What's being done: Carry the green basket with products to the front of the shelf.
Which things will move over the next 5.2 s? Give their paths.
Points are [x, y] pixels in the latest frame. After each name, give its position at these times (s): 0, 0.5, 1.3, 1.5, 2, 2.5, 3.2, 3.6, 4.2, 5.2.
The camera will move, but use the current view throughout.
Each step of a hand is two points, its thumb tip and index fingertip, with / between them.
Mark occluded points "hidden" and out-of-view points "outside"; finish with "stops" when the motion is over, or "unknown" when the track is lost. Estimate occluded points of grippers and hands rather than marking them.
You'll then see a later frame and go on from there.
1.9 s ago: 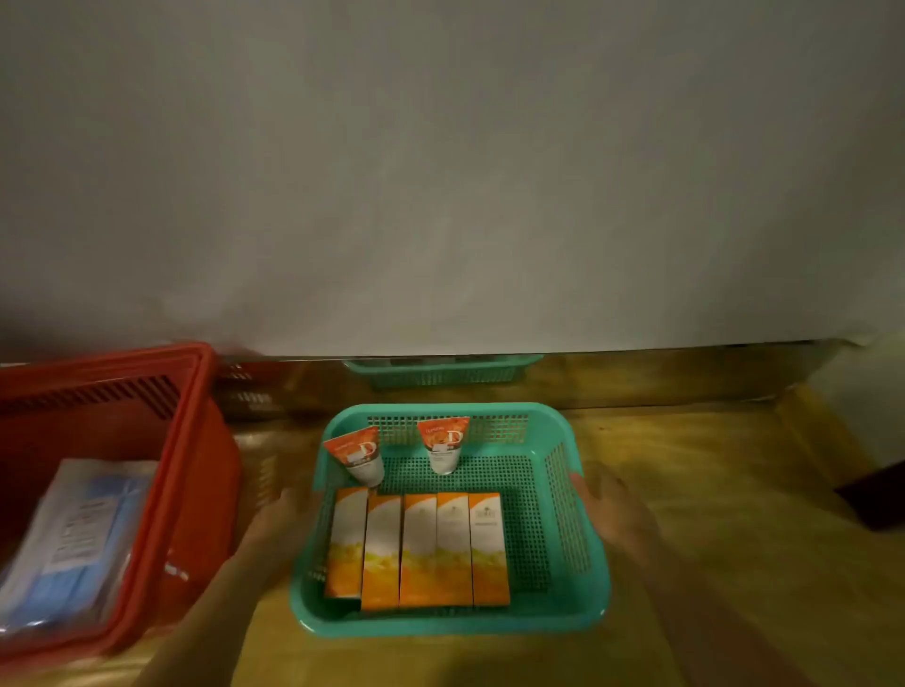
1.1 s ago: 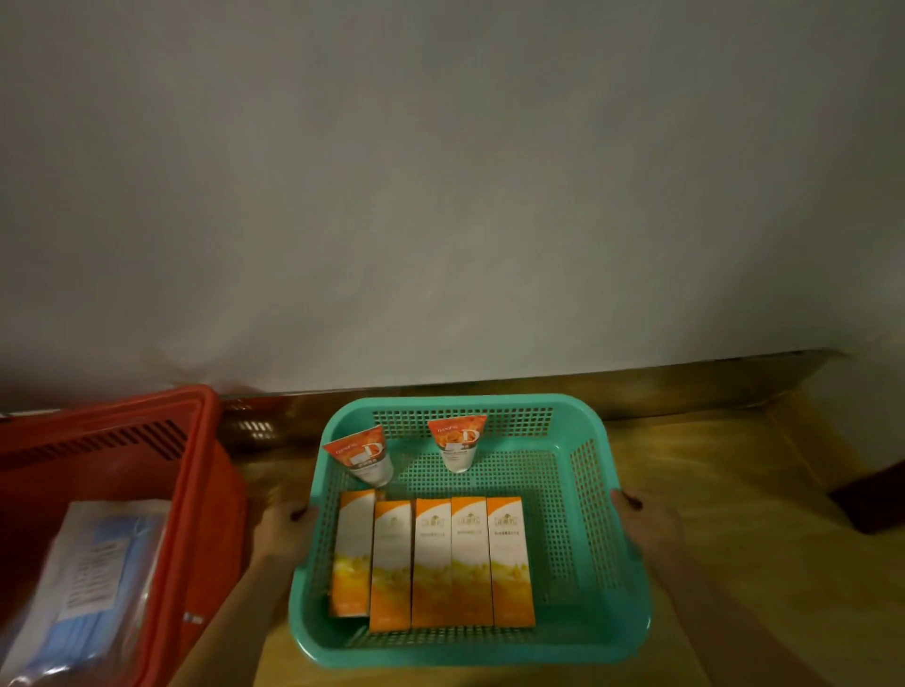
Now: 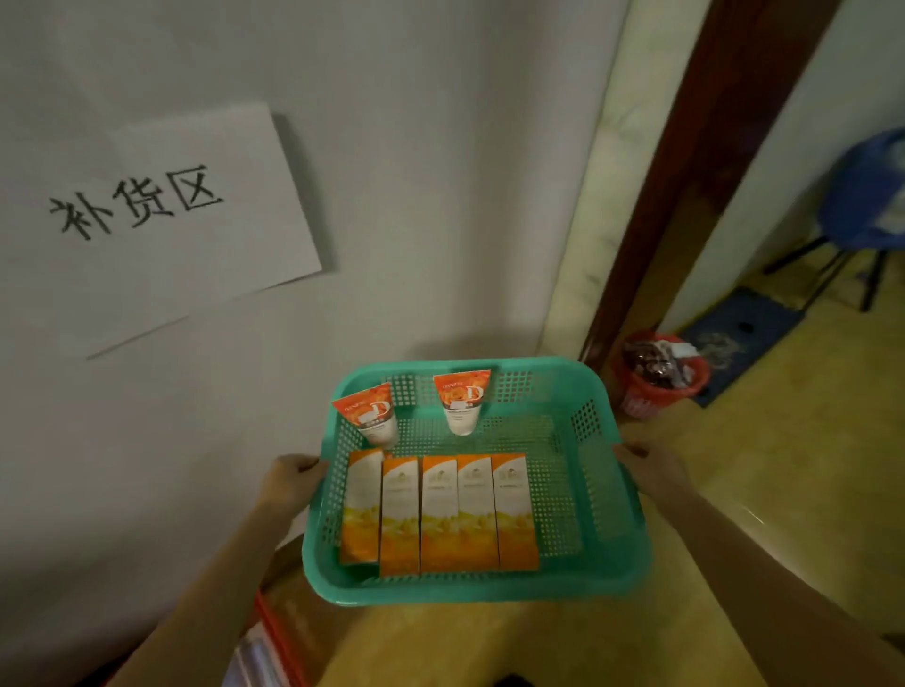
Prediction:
green plastic basket: [475, 483] [638, 634] outside hidden hidden hidden hidden hidden hidden hidden
orange and white box: [362, 507] [506, 565] outside outside hidden hidden hidden hidden hidden hidden
orange and white box: [400, 516] [538, 602] outside outside hidden hidden hidden hidden hidden hidden
orange and white box: [440, 514] [575, 627] outside outside hidden hidden hidden hidden hidden hidden
orange and white box: [477, 513] [622, 667] outside hidden hidden hidden hidden hidden hidden hidden
orange and white box: [515, 511] outside hidden hidden hidden hidden hidden hidden hidden hidden
left hand: [326, 463]/[327, 472] [497, 491]/[489, 498] outside outside unknown
right hand: [614, 446]/[614, 449] outside unknown

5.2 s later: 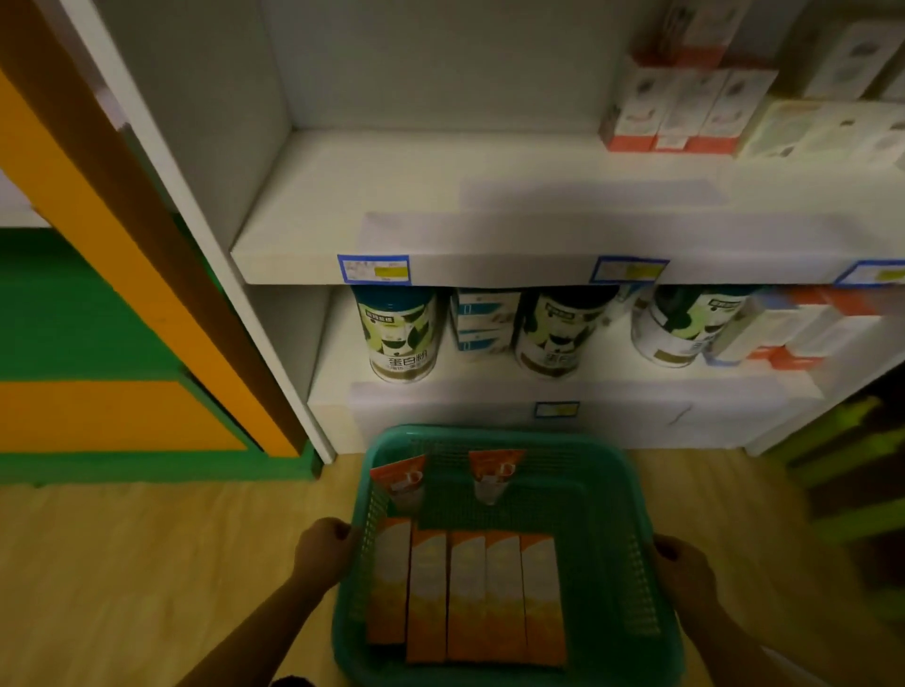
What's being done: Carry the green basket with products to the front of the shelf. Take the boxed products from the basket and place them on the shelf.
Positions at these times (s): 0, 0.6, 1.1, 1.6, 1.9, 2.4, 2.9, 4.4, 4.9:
orange and white box: [389, 581] [401, 584] [403, 591] [403, 606] [392, 554] [367, 152] hidden outside outside
orange and white box: [427, 595] [435, 596] [437, 598] [439, 611] [442, 567] [516, 122] hidden outside outside
left hand: [356, 524]/[354, 547] [388, 560]/[394, 528] [396, 538]/[412, 502] [409, 554]/[416, 537] [397, 513]/[403, 495] [354, 6]/outside unknown
right hand: [642, 542]/[644, 540] [548, 533]/[548, 502] [436, 563]/[439, 530] [437, 573]/[446, 545] [433, 534]/[440, 514] [506, 36]/[484, 13] unknown

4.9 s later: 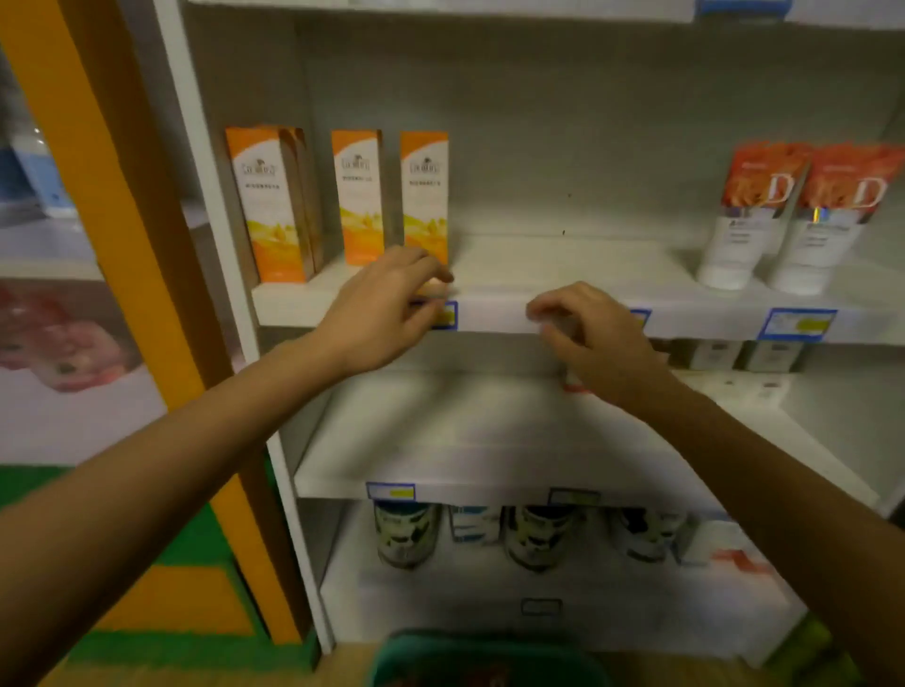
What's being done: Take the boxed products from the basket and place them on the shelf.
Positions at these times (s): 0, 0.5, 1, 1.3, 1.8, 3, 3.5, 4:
orange and white box: outside outside outside outside outside [514, 556] [556, 278] [587, 207]
orange and white box: outside outside outside outside outside [414, 557] [446, 260] [484, 195]
left hand: [440, 299]/[444, 280] [424, 554]/[431, 549] outside outside outside [413, 526]/[415, 497] [453, 208]/[453, 182] [493, 154]/[481, 131]
right hand: [541, 322]/[529, 307] [496, 581]/[485, 562] outside outside outside [510, 526]/[509, 485] [563, 223]/[555, 191] [595, 158]/[599, 127]

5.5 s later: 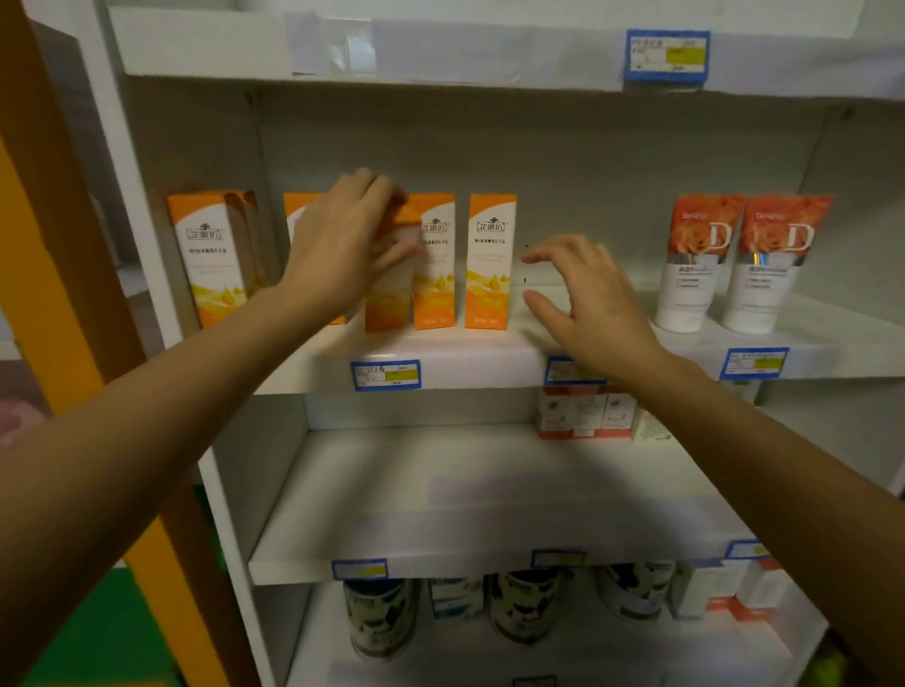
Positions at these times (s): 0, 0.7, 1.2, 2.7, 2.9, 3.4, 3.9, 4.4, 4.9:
orange and white box: outside outside outside outside outside outside [528, 490] [562, 276] [566, 275]
orange and white box: hidden hidden outside outside outside outside [412, 499] [445, 266] [445, 272]
left hand: [420, 232]/[399, 194] [386, 238]/[378, 160] [427, 574]/[422, 537] outside outside outside [414, 469]/[409, 419] [450, 214]/[442, 179] [458, 220]/[449, 188]
right hand: [525, 284]/[524, 250] [557, 322]/[553, 296] [538, 565]/[525, 533] outside outside outside [523, 481]/[518, 440] [570, 222]/[563, 189] [570, 223]/[570, 194]

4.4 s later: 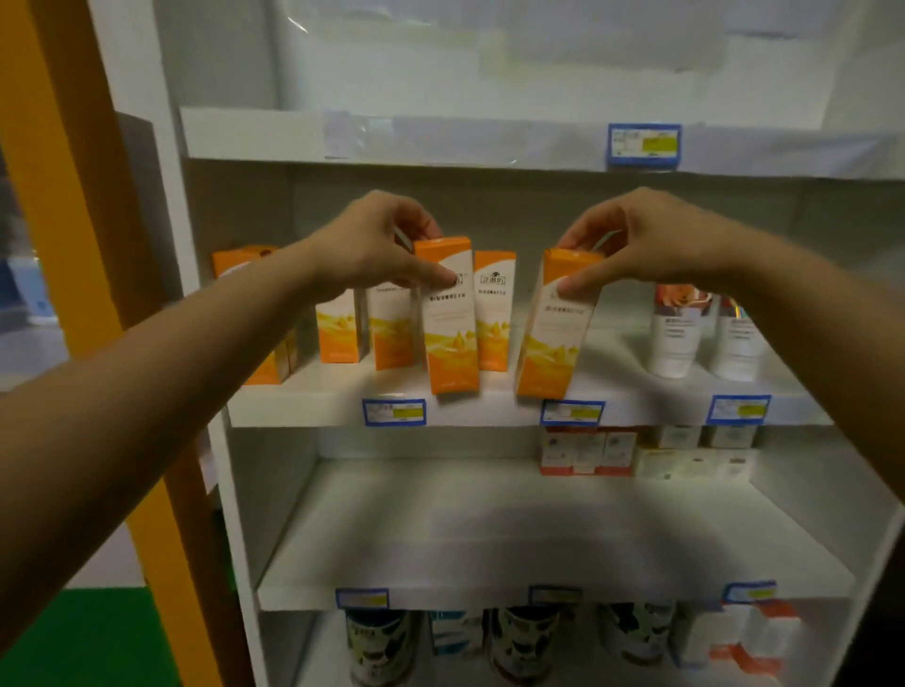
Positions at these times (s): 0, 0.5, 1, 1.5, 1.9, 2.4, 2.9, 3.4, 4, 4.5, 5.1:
orange and white box: outside outside outside outside outside outside outside outside outside outside [554, 432]
orange and white box: outside outside outside outside outside outside outside outside outside outside [430, 401]
left hand: [453, 277]/[448, 245] [462, 276]/[455, 246] [460, 257]/[453, 210] [461, 391]/[455, 378] [439, 582]/[438, 566] outside outside outside outside outside/[452, 658] [431, 355]/[442, 326]
right hand: [557, 286]/[552, 256] [561, 281]/[563, 254] [554, 278]/[555, 241] [569, 348]/[564, 300] [520, 584]/[504, 556] outside outside outside outside outside/[523, 649] [552, 372]/[541, 337]

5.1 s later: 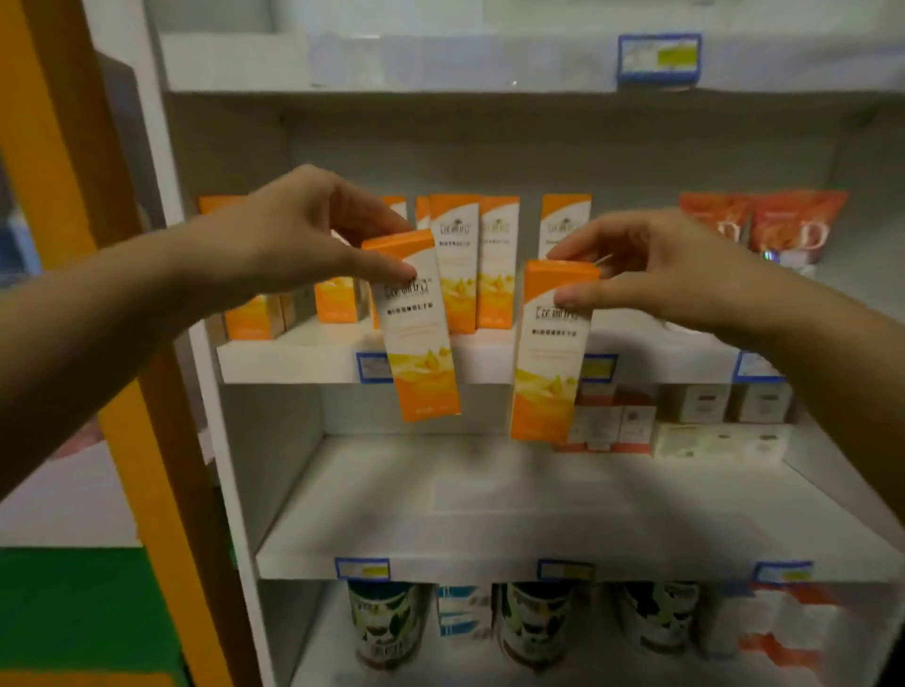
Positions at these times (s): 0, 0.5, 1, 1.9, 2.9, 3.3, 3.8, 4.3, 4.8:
orange and white box: [552, 351] [524, 249] [511, 263] [497, 335] stops
orange and white box: [414, 326] [372, 254] [374, 266] [376, 337] stops
orange and white box: outside outside outside outside outside outside outside outside [399, 481]
orange and white box: outside outside outside outside outside outside outside outside [520, 506]
left hand: [414, 272]/[427, 245] [366, 210]/[376, 192] [365, 206]/[364, 176] [380, 592]/[387, 578] outside outside outside outside [408, 458]/[409, 403]
right hand: [552, 296]/[540, 259] [521, 195]/[524, 159] [508, 208]/[510, 180] [465, 577]/[444, 560] outside outside outside outside [525, 456]/[519, 406]

